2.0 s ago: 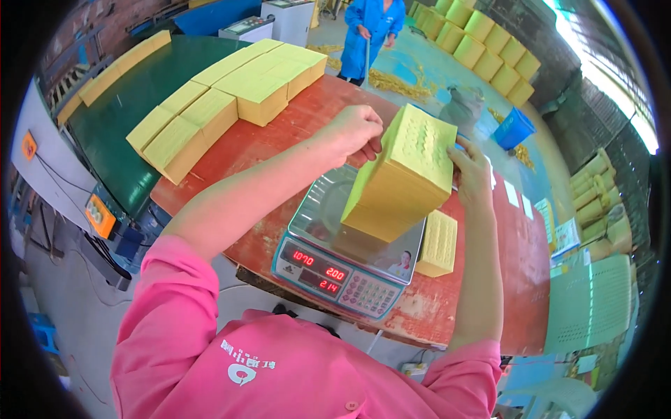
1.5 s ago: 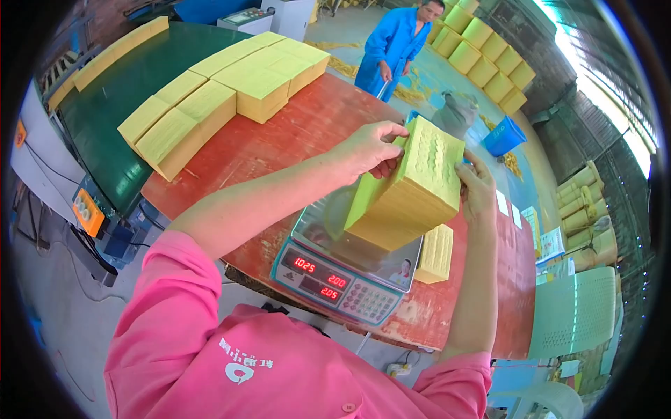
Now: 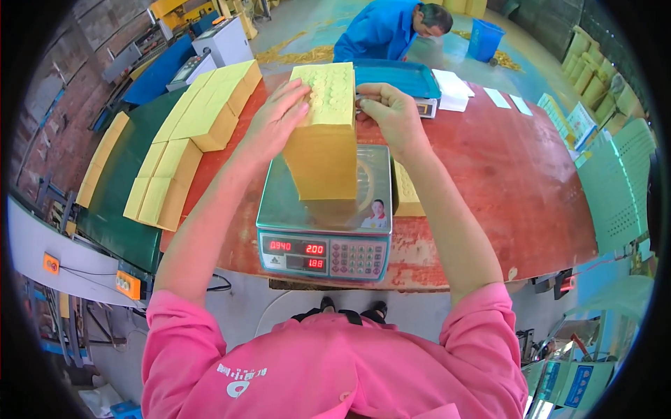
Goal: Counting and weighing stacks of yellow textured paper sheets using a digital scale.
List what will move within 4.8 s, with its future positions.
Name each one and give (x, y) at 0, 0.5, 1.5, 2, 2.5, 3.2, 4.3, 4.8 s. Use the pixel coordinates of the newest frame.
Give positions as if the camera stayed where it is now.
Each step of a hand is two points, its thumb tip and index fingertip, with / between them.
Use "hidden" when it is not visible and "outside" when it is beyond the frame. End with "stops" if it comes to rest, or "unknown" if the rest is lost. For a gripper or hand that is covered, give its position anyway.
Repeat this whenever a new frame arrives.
thin bunch of yellow sheets: hidden hidden hidden (317, 91) (317, 74) (442, 211) (419, 171) (423, 170)
left hand: (302, 107)/(306, 91) (234, 133)/(242, 117) (238, 141)/(248, 130) (305, 122)/(308, 110) (292, 103)/(296, 99) (401, 228)/(414, 222) (300, 218)/(306, 206) (228, 241)/(233, 232)
right hand: (362, 102)/(356, 92) (392, 142)/(384, 124) (376, 157)/(367, 142) (384, 165)/(376, 150) (398, 158)/(387, 147) (473, 227)/(482, 207) (433, 161)/(428, 161) (434, 162)/(433, 156)

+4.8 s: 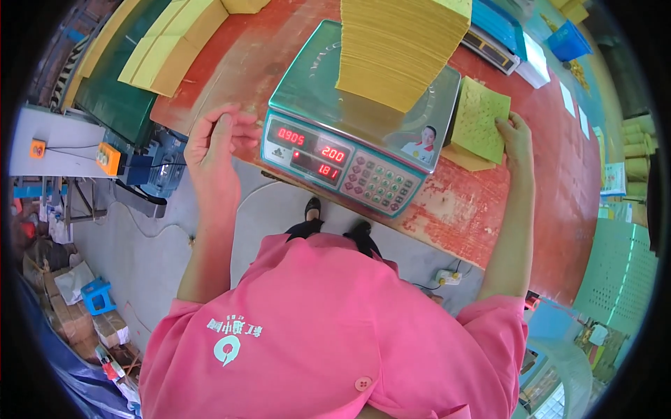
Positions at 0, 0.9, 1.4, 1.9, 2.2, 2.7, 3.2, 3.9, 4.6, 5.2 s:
tall stack of yellow paper: (398, 50) (384, 37) (375, 55) (460, 147) (558, 206) (595, 234) (607, 224) stops
left hand: (225, 117)/(235, 106) outside (328, 7)/(347, 15) (413, 58)/(428, 81) (565, 189)/(555, 191) (604, 225)/(592, 213) (618, 215)/(605, 207) (571, 204)/(562, 201) (204, 10)/(207, 15) outside
right hand: (497, 119)/(496, 112) (439, 55)/(429, 44) (380, 168)/(375, 157) (465, 233)/(454, 216) (540, 248)/(532, 239) (569, 254)/(571, 252) (560, 244)/(569, 240) (567, 241)/(568, 234) (219, 145)/(214, 133) (225, 147)/(222, 132)

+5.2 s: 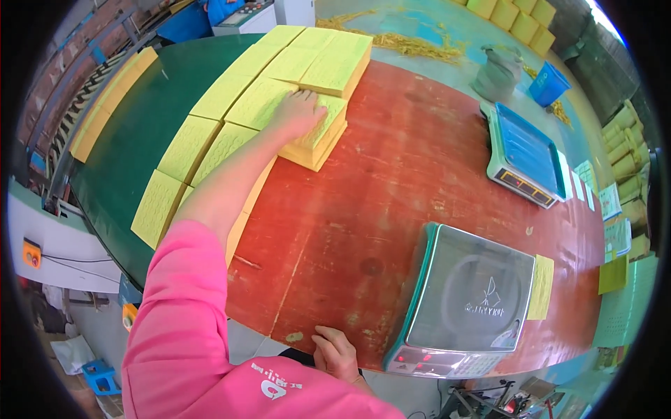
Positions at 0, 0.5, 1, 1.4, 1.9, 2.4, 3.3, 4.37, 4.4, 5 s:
stack of yellow embossed paper: (315, 131) (345, 259) (319, 354) (299, 311) (297, 297) (296, 296) (270, 309) (289, 313) (290, 313) (324, 324)
left hand: (322, 110)/(312, 96) (346, 236)/(346, 204) (284, 330)/(279, 316) (263, 306)/(270, 277) (258, 289)/(275, 272) (270, 290)/(279, 272) (260, 288)/(294, 280) (264, 314)/(275, 302) (268, 318)/(279, 304) (292, 316)/(301, 295)
right hand: (319, 347)/(317, 337) (320, 352)/(316, 345) (329, 369)/(318, 358) (331, 355)/(338, 337) (368, 308)/(366, 287) (338, 305)/(337, 279) (329, 343)/(324, 318) (331, 351)/(329, 310) (334, 349)/(332, 310) (362, 357)/(371, 322)

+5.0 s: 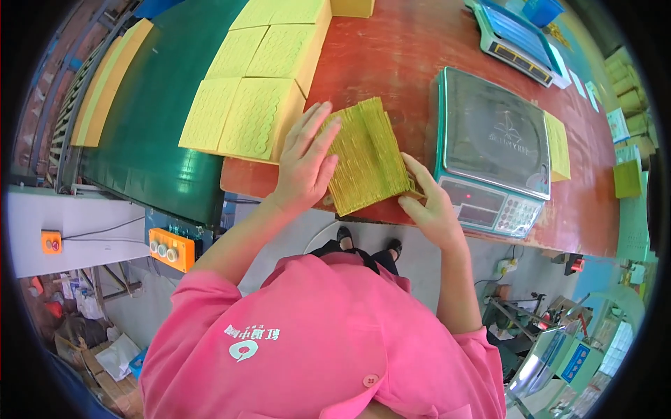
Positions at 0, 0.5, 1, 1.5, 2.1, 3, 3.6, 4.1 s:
left hand: (329, 153)/(335, 118) (378, 163)/(395, 134) (373, 169)/(389, 135) (379, 184)/(398, 137) (383, 183)/(393, 134) (326, 166)/(331, 146) (340, 159)/(340, 137) (328, 160)/(340, 149)
right hand: (406, 198)/(406, 157) (418, 195)/(413, 157) (422, 182)/(418, 146) (409, 179)/(399, 148) (403, 208)/(400, 181) (373, 170)/(388, 135) (384, 176)/(398, 140) (403, 172)/(403, 142)

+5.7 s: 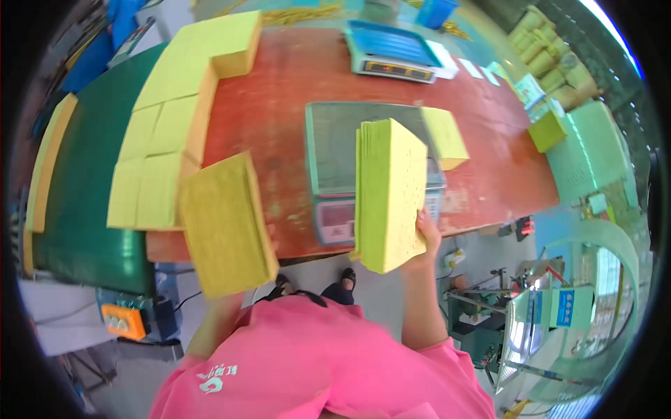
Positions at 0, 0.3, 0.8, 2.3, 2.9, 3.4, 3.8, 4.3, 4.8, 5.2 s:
stack of yellow embossed paper: (226, 225) (262, 221) (294, 199) (374, 133) (385, 134) (375, 139) (379, 143) stops
slim stack of yellow paper: (390, 195) (462, 197) (483, 200) (493, 196) stops
stack of yellow embossed paper: (233, 52) (233, 52) (233, 52) (233, 52) (233, 52) (233, 52) (233, 56) (250, 66) (252, 145) (249, 260)
left hand: (218, 227)/(249, 211) (246, 228)/(272, 203) (280, 233)/(294, 210) (361, 125)/(366, 128) (386, 133)/(378, 122) (248, 136)/(253, 129) (237, 35)/(229, 33) (258, 53)/(250, 50) (251, 134)/(242, 111) (235, 257)/(221, 222)
right hand: (402, 219)/(397, 184) (469, 229)/(460, 207) (493, 204)/(489, 193) (432, 134)/(411, 128) (419, 121)/(410, 109) (378, 150)/(373, 126) (248, 212)/(245, 197) (251, 215)/(248, 203) (257, 245)/(250, 238) (274, 284)/(252, 271)

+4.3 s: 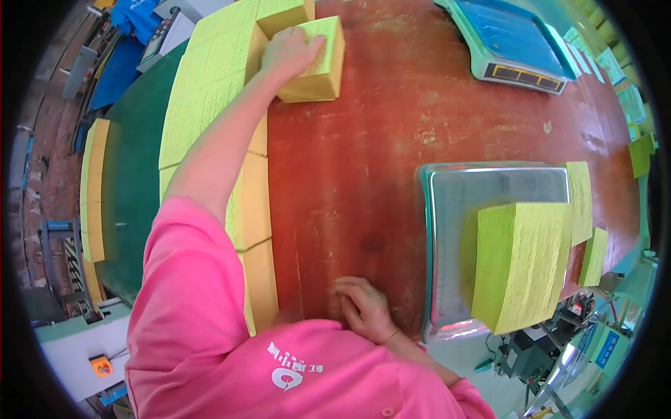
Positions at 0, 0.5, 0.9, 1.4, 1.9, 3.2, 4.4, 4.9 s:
stack of yellow embossed paper: (311, 61) (341, 216) (343, 346) (335, 312) (333, 318) (333, 314) (233, 386) (279, 387)
left hand: (320, 43)/(306, 39) (337, 207)/(316, 169) (328, 352)/(310, 329) (309, 317)/(308, 294) (313, 345)/(312, 313) (321, 343)/(312, 308) (233, 402)/(226, 383) (243, 371)/(256, 355)
right hand: (344, 300)/(339, 288) (350, 323)/(341, 315) (366, 365)/(344, 347) (377, 358)/(384, 326) (364, 330)/(374, 291) (359, 321)/(365, 286) (264, 414)/(240, 374) outside/(269, 400)

